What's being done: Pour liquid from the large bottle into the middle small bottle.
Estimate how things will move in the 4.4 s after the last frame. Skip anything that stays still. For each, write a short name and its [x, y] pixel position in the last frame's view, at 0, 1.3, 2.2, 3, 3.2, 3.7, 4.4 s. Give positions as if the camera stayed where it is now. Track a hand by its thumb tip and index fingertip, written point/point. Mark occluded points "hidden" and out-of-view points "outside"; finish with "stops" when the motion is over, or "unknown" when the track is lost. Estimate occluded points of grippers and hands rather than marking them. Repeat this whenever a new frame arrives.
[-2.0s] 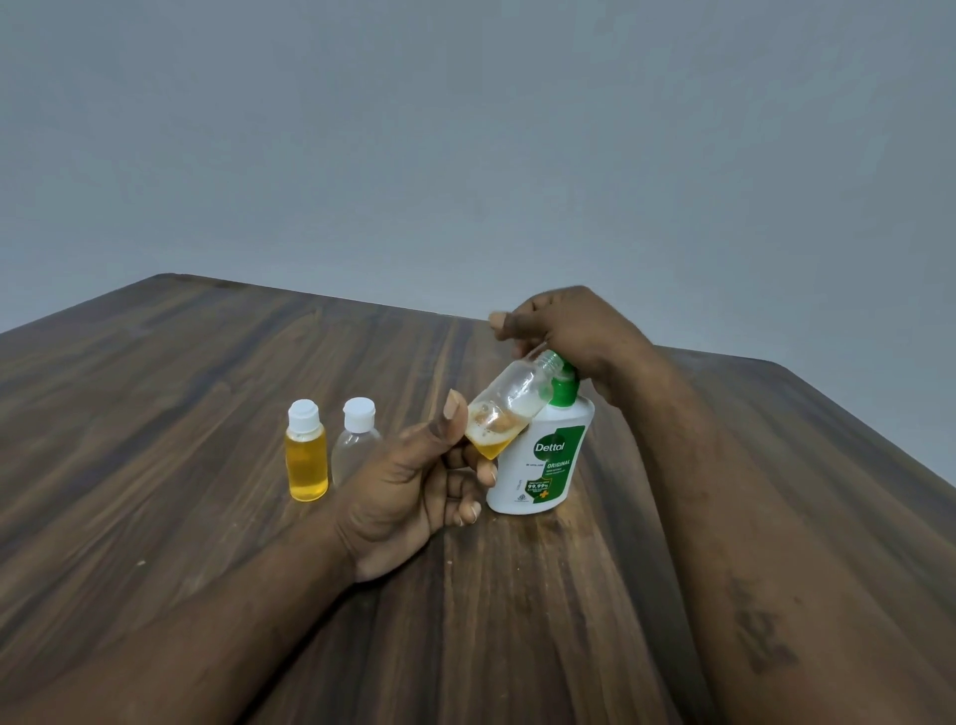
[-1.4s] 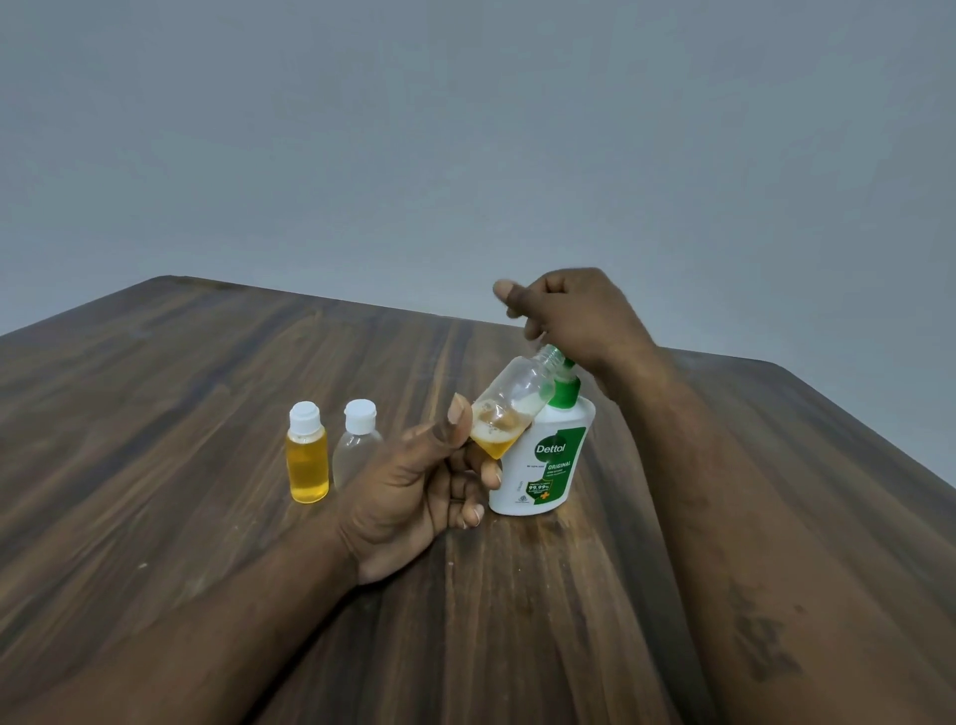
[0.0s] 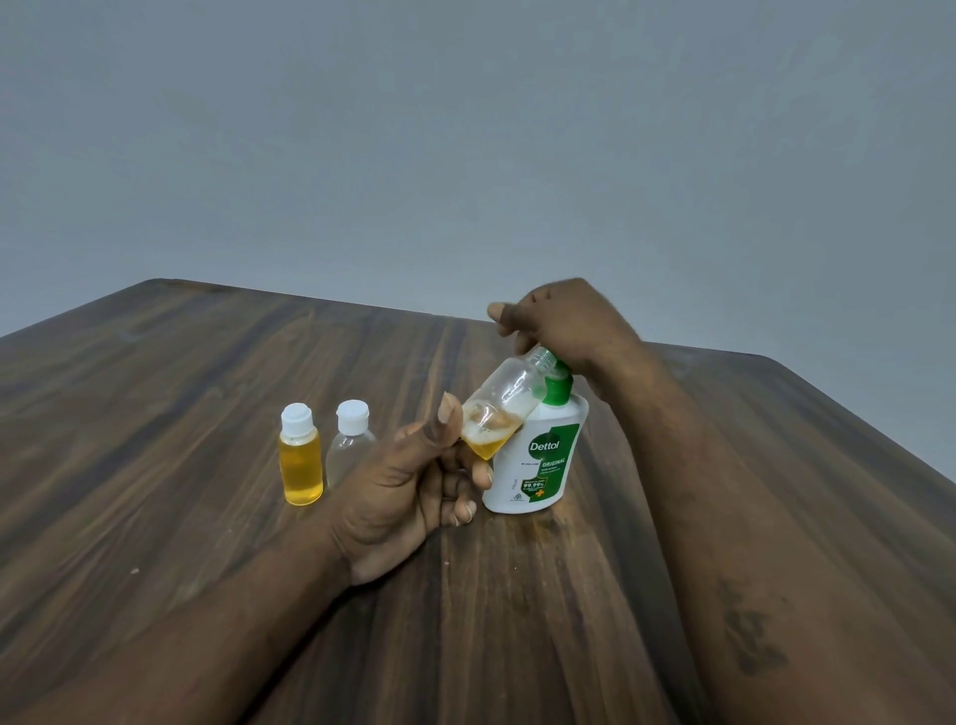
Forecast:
left hand: [461, 399]/[503, 441] [462, 435]/[485, 454] [467, 401]/[512, 438] [464, 403]/[502, 444] [463, 402]/[499, 441] [466, 411]/[498, 451] [460, 431]/[477, 452]
right hand: [489, 308]/[506, 336] [479, 320]/[490, 350] [478, 308]/[500, 330] [474, 332]/[496, 352] [473, 334]/[498, 355] [473, 345]/[489, 363] [473, 326]/[498, 345]

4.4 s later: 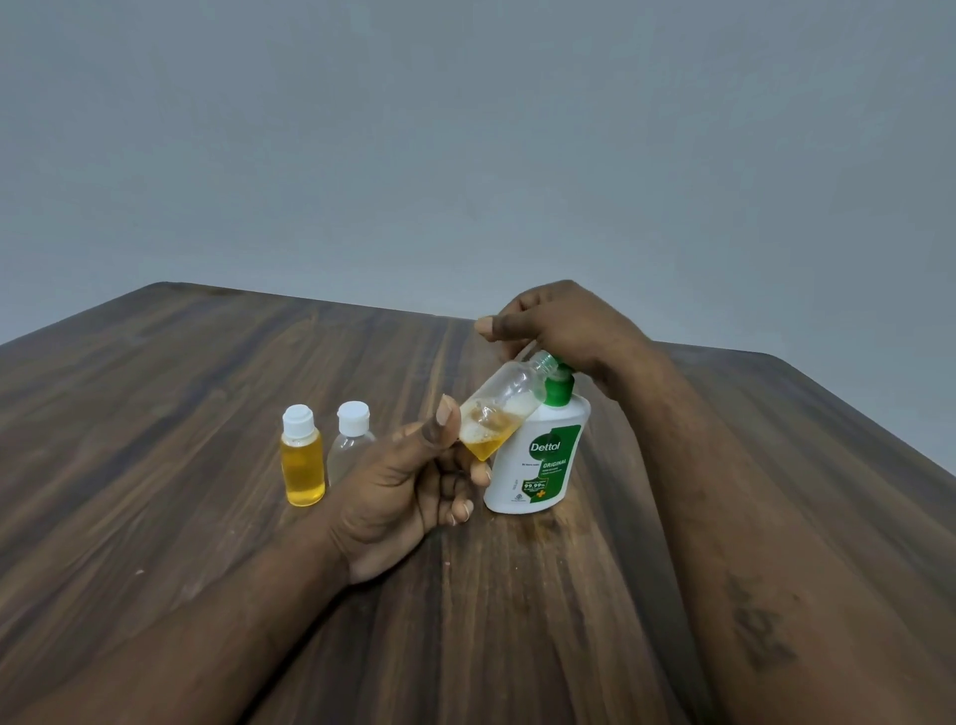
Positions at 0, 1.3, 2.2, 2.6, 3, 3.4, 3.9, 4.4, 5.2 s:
left hand: [458, 431]/[477, 452] [464, 405]/[499, 446] [464, 403]/[498, 442] [462, 399]/[495, 444] [466, 403]/[498, 448] [461, 398]/[494, 442] [463, 402]/[494, 448] [464, 404]/[493, 449] [468, 407]/[490, 457]
right hand: [472, 326]/[498, 345] [475, 304]/[502, 321] [475, 329]/[488, 358] [472, 328]/[488, 356] [474, 309]/[502, 336] [470, 327]/[498, 352] [469, 333]/[503, 352] [469, 337]/[509, 350] [472, 319]/[502, 341]

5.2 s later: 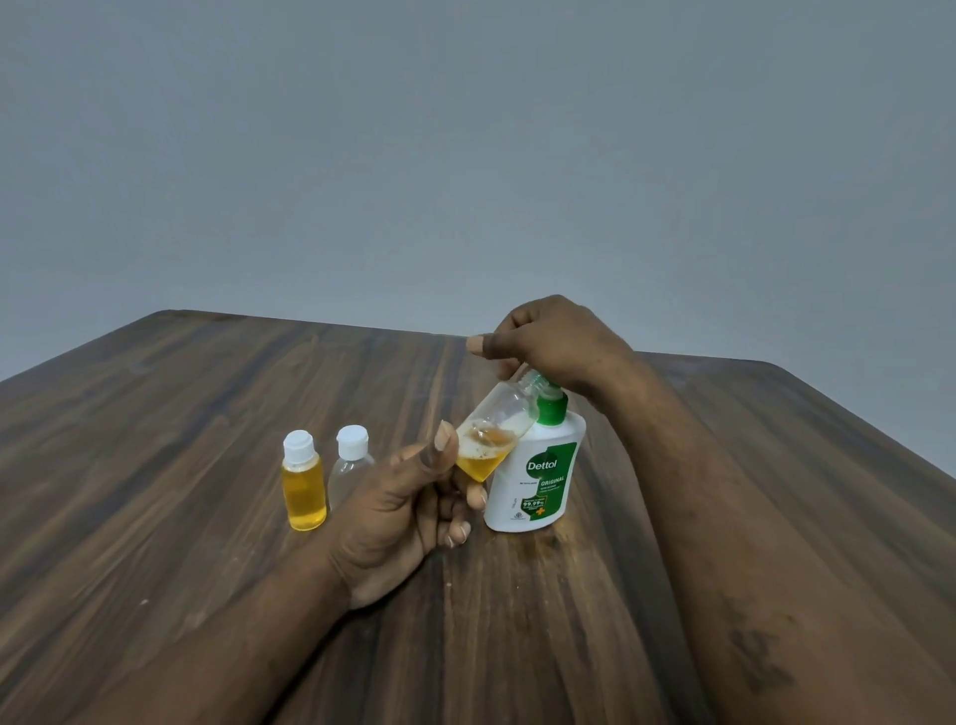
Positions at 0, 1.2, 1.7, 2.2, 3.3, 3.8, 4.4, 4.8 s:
right hand: [467, 342]/[497, 362] [465, 363]/[489, 384] [468, 359]/[496, 375] [463, 346]/[491, 368] [465, 336]/[490, 360] [469, 325]/[496, 346] [467, 331]/[495, 351] [466, 341]/[498, 366]

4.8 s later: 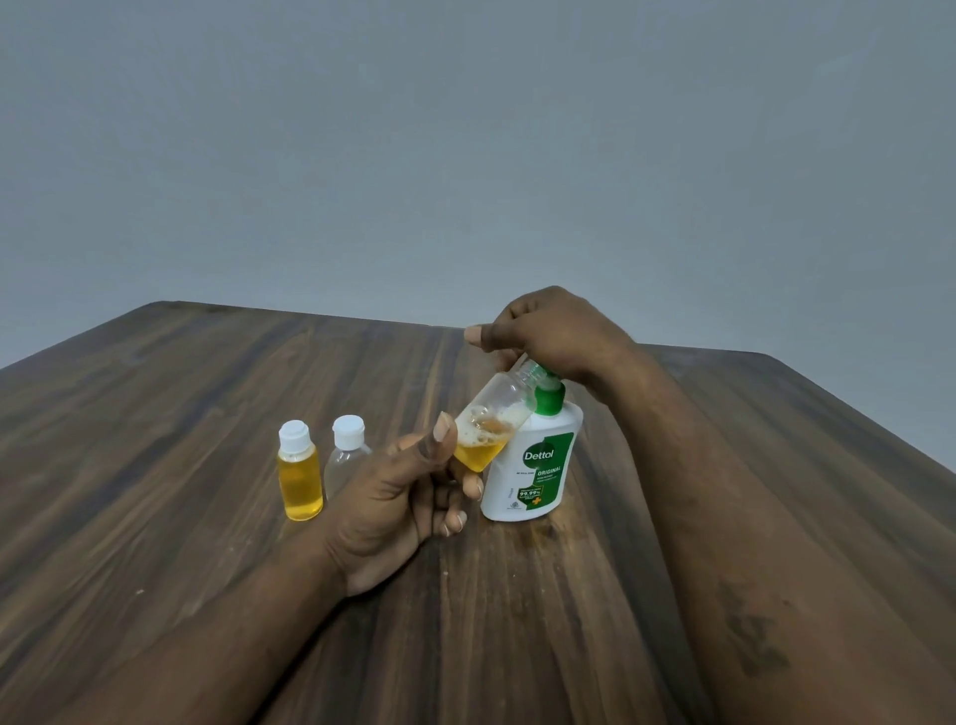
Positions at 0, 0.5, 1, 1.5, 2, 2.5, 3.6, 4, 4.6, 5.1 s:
right hand: [462, 330]/[494, 356] [459, 347]/[487, 368] [460, 353]/[484, 370] [460, 358]/[483, 376] [460, 357]/[482, 375] [463, 331]/[487, 361] [462, 335]/[483, 364] [463, 318]/[494, 344] stops

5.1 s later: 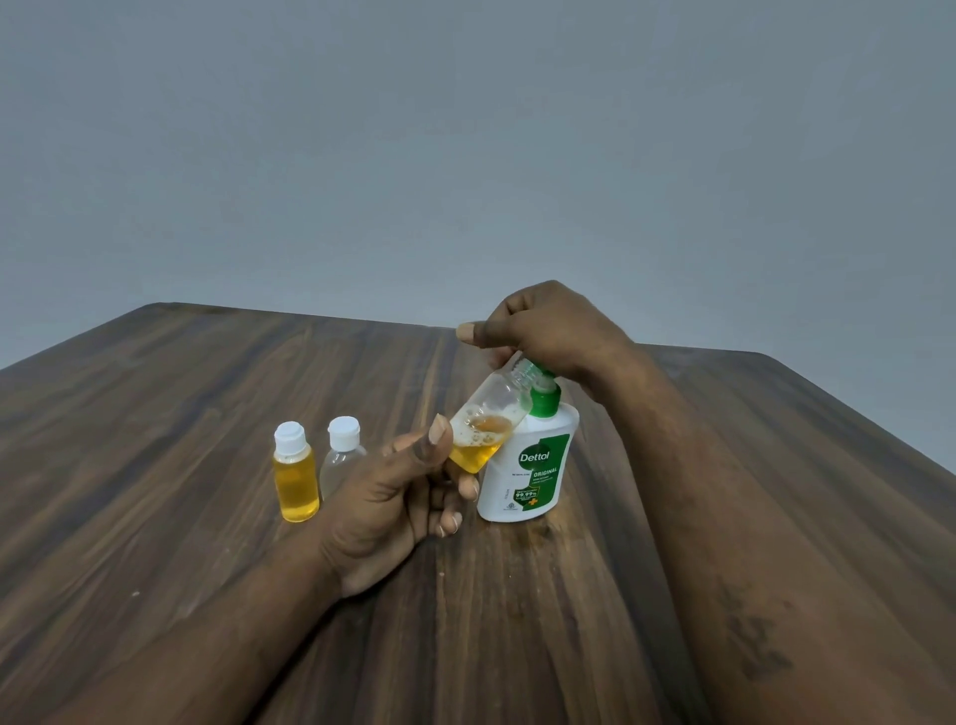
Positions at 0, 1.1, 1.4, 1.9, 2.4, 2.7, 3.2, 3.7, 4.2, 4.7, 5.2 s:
right hand: [457, 326]/[494, 351] [456, 324]/[490, 347] [457, 354]/[477, 374] [456, 356]/[478, 375] [457, 348]/[489, 368] [455, 334]/[489, 362] [457, 348]/[483, 367] [458, 353]/[485, 371] [460, 356]/[495, 365] [458, 351]/[484, 370] [460, 342]/[485, 365]

